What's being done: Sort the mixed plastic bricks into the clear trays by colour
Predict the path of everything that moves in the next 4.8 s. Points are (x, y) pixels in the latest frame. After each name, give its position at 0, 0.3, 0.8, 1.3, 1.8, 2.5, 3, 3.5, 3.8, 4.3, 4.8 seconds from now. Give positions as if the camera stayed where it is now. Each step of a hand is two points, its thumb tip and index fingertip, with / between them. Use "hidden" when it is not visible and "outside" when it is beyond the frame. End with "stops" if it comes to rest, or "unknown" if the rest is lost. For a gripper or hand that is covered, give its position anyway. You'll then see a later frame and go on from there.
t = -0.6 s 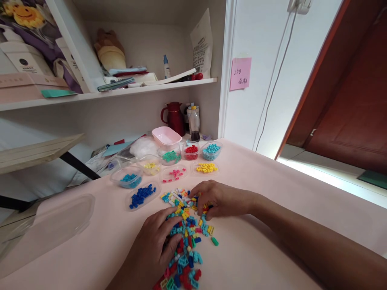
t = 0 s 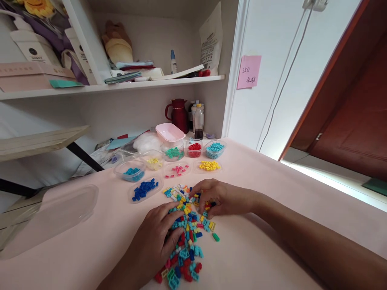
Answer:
small light blue brick: hidden hidden hidden hidden hidden hidden hidden hidden hidden (209, 216) (201, 205)
right hand: (209, 219)/(201, 216) (210, 217)/(202, 212) (209, 215)/(201, 211) (209, 215)/(201, 212) (208, 213)/(201, 211) (215, 219)/(208, 219) (215, 218)/(209, 221) (217, 217)/(211, 222) (217, 219)/(209, 222) (216, 218)/(207, 220) (204, 214)/(198, 208)

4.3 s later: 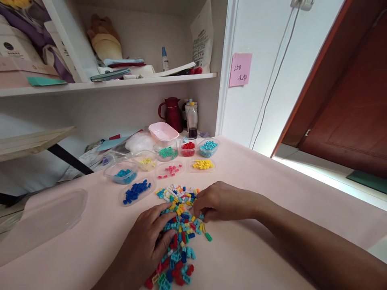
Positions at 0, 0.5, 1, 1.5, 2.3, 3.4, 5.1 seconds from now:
small light blue brick: (201, 216) (193, 206) (191, 199) (185, 218) hidden hidden hidden
left hand: (172, 231)/(178, 214) (172, 231)/(177, 215) (169, 227)/(175, 213) (168, 231)/(171, 218) (156, 223)/(162, 214) (150, 220)/(157, 211) unknown
right hand: (209, 218)/(199, 220) (196, 214)/(190, 209) (194, 205)/(185, 198) (186, 226)/(184, 216) (181, 226)/(179, 228) (184, 279)/(174, 275) (205, 162)/(201, 165)

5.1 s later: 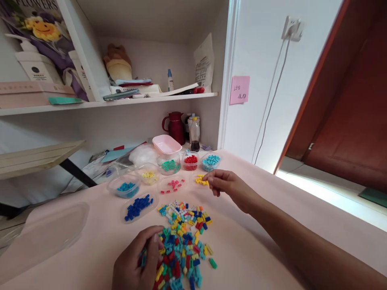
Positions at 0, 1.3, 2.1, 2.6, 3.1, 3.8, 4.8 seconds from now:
small light blue brick: hidden hidden (196, 199) (211, 152) hidden hidden hidden
right hand: (209, 181)/(204, 183) (193, 221)/(184, 221) (198, 199)/(198, 198) (210, 152)/(213, 151) (206, 177)/(203, 178) (192, 224)/(183, 222) (246, 220)/(235, 194)

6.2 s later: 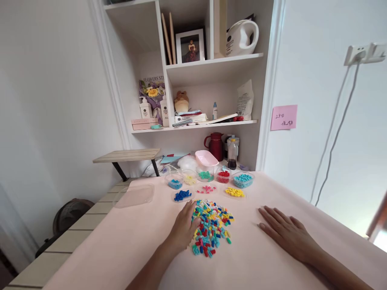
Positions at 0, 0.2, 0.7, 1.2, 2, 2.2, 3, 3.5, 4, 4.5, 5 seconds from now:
left hand: (199, 221)/(196, 205) (194, 213)/(196, 205) (187, 208)/(191, 213) (185, 210)/(190, 213) (185, 208)/(188, 208) stops
right hand: (266, 230)/(259, 212) (267, 232)/(257, 216) (259, 222)/(257, 213) (227, 203)/(223, 203) (226, 207)/(218, 204) (230, 206)/(220, 207) (232, 214)/(224, 217) (227, 226)/(221, 224) (230, 214)/(223, 213) (230, 222)/(221, 219) (229, 229)/(221, 224)

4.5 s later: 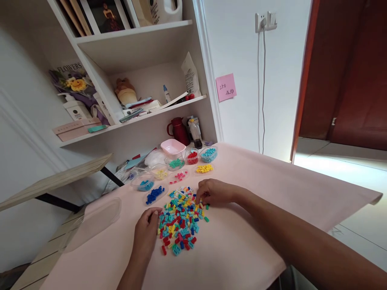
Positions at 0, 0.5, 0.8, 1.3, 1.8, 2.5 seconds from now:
right hand: (205, 203)/(196, 205) (205, 212)/(196, 211) (204, 204)/(196, 205) (204, 207)/(197, 208) (203, 208)/(196, 212) (195, 190)/(195, 190)

